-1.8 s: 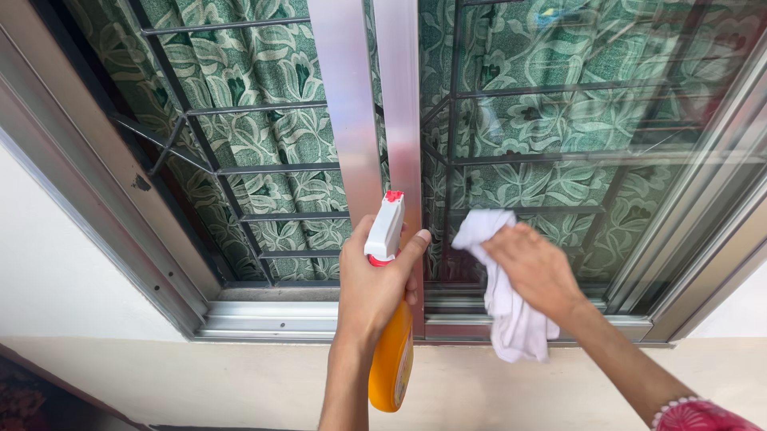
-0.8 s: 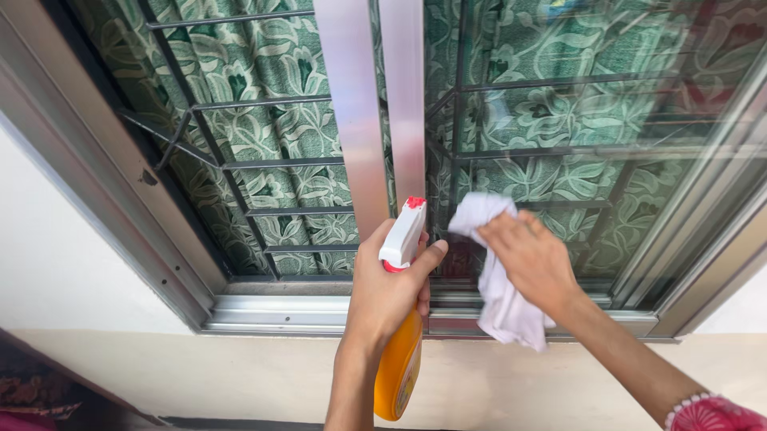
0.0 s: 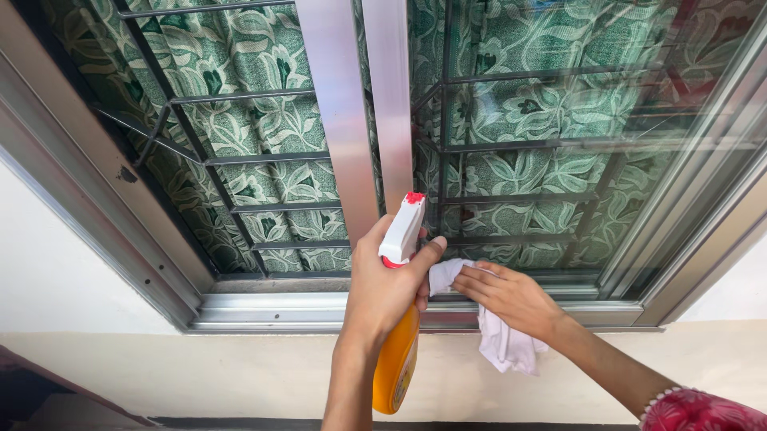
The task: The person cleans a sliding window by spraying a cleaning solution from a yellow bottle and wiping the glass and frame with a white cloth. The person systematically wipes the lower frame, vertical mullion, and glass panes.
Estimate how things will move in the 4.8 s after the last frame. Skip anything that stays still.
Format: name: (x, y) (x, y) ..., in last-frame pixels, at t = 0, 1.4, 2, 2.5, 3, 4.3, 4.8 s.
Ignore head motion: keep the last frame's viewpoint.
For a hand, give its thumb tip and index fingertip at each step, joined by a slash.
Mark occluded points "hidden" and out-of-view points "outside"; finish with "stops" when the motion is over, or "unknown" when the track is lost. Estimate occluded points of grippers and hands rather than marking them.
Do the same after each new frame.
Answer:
white cloth: (497, 321) (461, 179) (468, 270) (450, 264) (464, 302) (461, 218) (556, 192)
right hand: (484, 297)/(456, 277) (476, 150)/(459, 98) (474, 260)/(460, 221) (458, 251)/(444, 220) (472, 299)/(457, 270) (479, 208)/(476, 158) (594, 160)/(651, 118)

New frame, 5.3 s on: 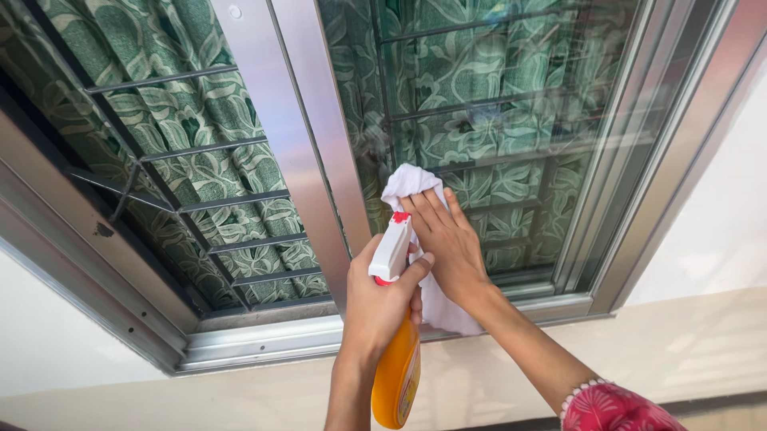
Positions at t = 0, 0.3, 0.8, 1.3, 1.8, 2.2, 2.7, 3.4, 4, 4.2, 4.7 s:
yellow spray bottle: (399, 345) (393, 346) (379, 351) (374, 349) (379, 350) (387, 351) (384, 349) (388, 345) stops
white cloth: (429, 245) (454, 249) (369, 207) (470, 226) (411, 247) (513, 236) (426, 273) (386, 205) (535, 232) (457, 229) (449, 267)
left hand: (432, 257)/(416, 256) (426, 256)/(410, 254) (410, 258)/(399, 255) (404, 255)/(390, 256) (410, 257)/(395, 255) (422, 259)/(408, 259) (413, 257)/(400, 254) (417, 254)/(404, 254) stops
right hand: (419, 242)/(403, 194) (475, 233)/(465, 179) (376, 253)/(352, 213) (474, 225)/(481, 163) (411, 233)/(390, 193) (463, 220)/(467, 160) (418, 252)/(396, 227) (378, 242)/(356, 198) (495, 215)/(510, 161) (428, 225)/(425, 181) (455, 246)/(448, 214)

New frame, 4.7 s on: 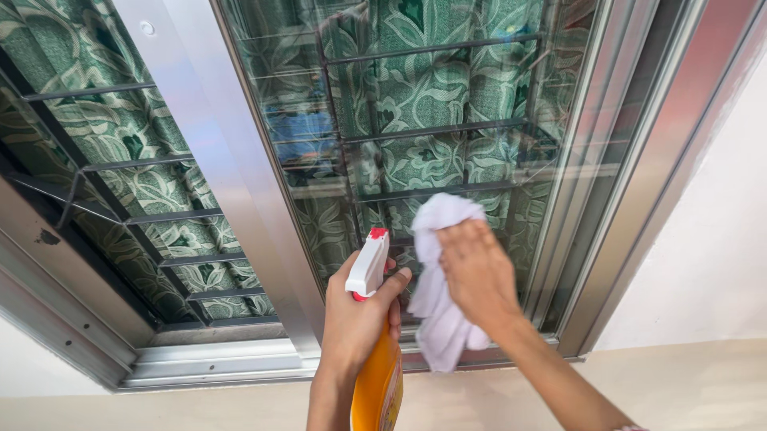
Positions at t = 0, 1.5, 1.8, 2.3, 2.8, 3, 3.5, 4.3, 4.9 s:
yellow spray bottle: (379, 362) (380, 370) (378, 371) (354, 371) (352, 369) (353, 370) (353, 367) (350, 367) (332, 374)
white cloth: (441, 281) (408, 256) (452, 284) (458, 209) (478, 325) (510, 263) (432, 314) (430, 220) (476, 261)
left hand: (407, 273)/(395, 271) (403, 280)/(399, 300) (405, 282)/(400, 308) (375, 280)/(368, 316) (370, 280)/(364, 311) (371, 281)/(366, 308) (373, 288)/(371, 312) (371, 290)/(366, 322) (350, 295)/(344, 324)
right hand: (448, 260)/(441, 228) (394, 275)/(385, 243) (454, 259)/(464, 231) (434, 188)/(459, 141) (484, 312)/(485, 295) (502, 251)/(518, 214) (417, 299)/(409, 280) (409, 203)/(420, 165) (473, 244)/(500, 204)

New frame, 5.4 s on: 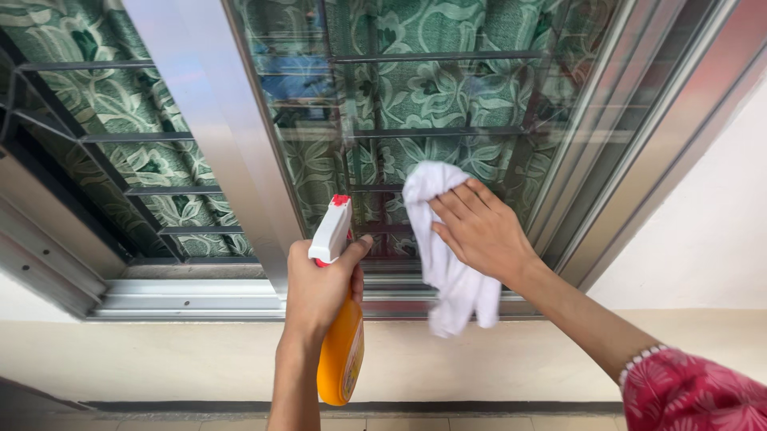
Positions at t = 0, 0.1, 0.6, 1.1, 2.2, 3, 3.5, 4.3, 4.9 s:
yellow spray bottle: (343, 324) (341, 325) (328, 326) (335, 330) (343, 341) (341, 338) (340, 331) (346, 326) (363, 326)
white cloth: (448, 251) (461, 251) (466, 149) (465, 218) (432, 197) (466, 220) (508, 184) (492, 220) (482, 217)
left hand: (368, 239)/(359, 274) (372, 240)/(360, 273) (364, 236)/(350, 273) (373, 236)/(358, 270) (382, 247)/(367, 282) (380, 246)/(363, 281) (379, 243)/(364, 275) (386, 244)/(372, 271) (414, 248)/(392, 281)
right hand: (436, 224)/(436, 194) (445, 229)/(449, 200) (460, 98)/(513, 31) (464, 193)/(478, 155) (431, 159)/(420, 120) (477, 187)/(477, 151) (522, 151)/(537, 103) (479, 199)/(538, 154) (489, 184)/(516, 141)

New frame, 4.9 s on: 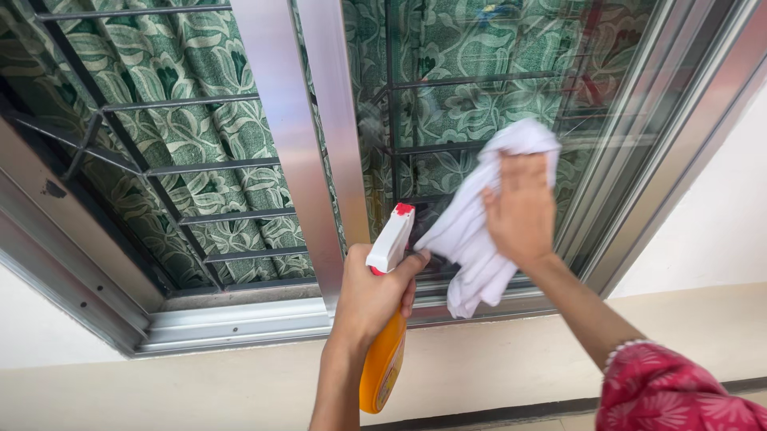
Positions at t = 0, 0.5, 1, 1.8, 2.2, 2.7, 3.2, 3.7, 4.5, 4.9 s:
yellow spray bottle: (386, 334) (394, 335) (387, 334) (384, 335) (392, 339) (385, 366) (362, 386) (347, 389) (372, 388) (371, 388)
white cloth: (482, 221) (488, 212) (571, 164) (561, 188) (529, 256) (507, 306) (448, 319) (369, 325) (505, 318) (496, 318)
left hand: (427, 255)/(409, 289) (436, 258)/(422, 290) (428, 256)/(412, 294) (419, 255)/(406, 295) (424, 262)/(413, 300) (412, 304)/(406, 327) (386, 327)/(377, 355) (371, 330)/(367, 353) (398, 340)/(387, 370) (397, 339)/(389, 368)
right hand: (486, 190)/(507, 148) (428, 208)/(444, 157) (588, 115)/(653, 71) (539, 123)/(601, 95) (519, 217)/(568, 197) (498, 298)/(515, 281) (439, 311)/(434, 301) (375, 311)/(373, 307) (521, 297)/(513, 290) (507, 297)/(501, 291)

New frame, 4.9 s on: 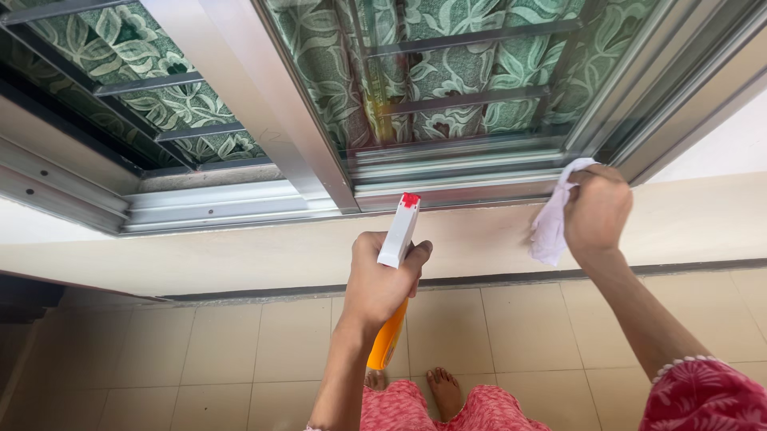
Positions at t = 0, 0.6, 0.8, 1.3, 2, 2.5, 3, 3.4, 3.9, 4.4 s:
yellow spray bottle: (391, 300) (385, 303) (392, 298) (412, 304) (370, 302) (382, 314) (413, 286) (443, 266) (440, 273) (375, 295)
white cloth: (555, 213) (452, 225) (478, 224) (580, 195) (502, 225) (528, 211) (480, 214) (512, 225) (476, 219) (461, 217)
left hand: (428, 244)/(415, 280) (428, 249)/(415, 280) (435, 249)/(423, 274) (457, 258)/(440, 284) (407, 245)/(393, 271) (423, 248)/(409, 273) (433, 228)/(421, 226) (450, 212)/(443, 210) (441, 218)/(434, 216) (377, 241)/(369, 238)
right hand: (576, 189)/(569, 180) (477, 205)/(463, 192) (509, 204)/(504, 193) (590, 181)/(598, 185) (578, 184)/(588, 188) (534, 178)/(542, 183) (524, 186)/(526, 186) (534, 195)/(534, 195) (490, 189)/(492, 186) (511, 182)/(515, 177)

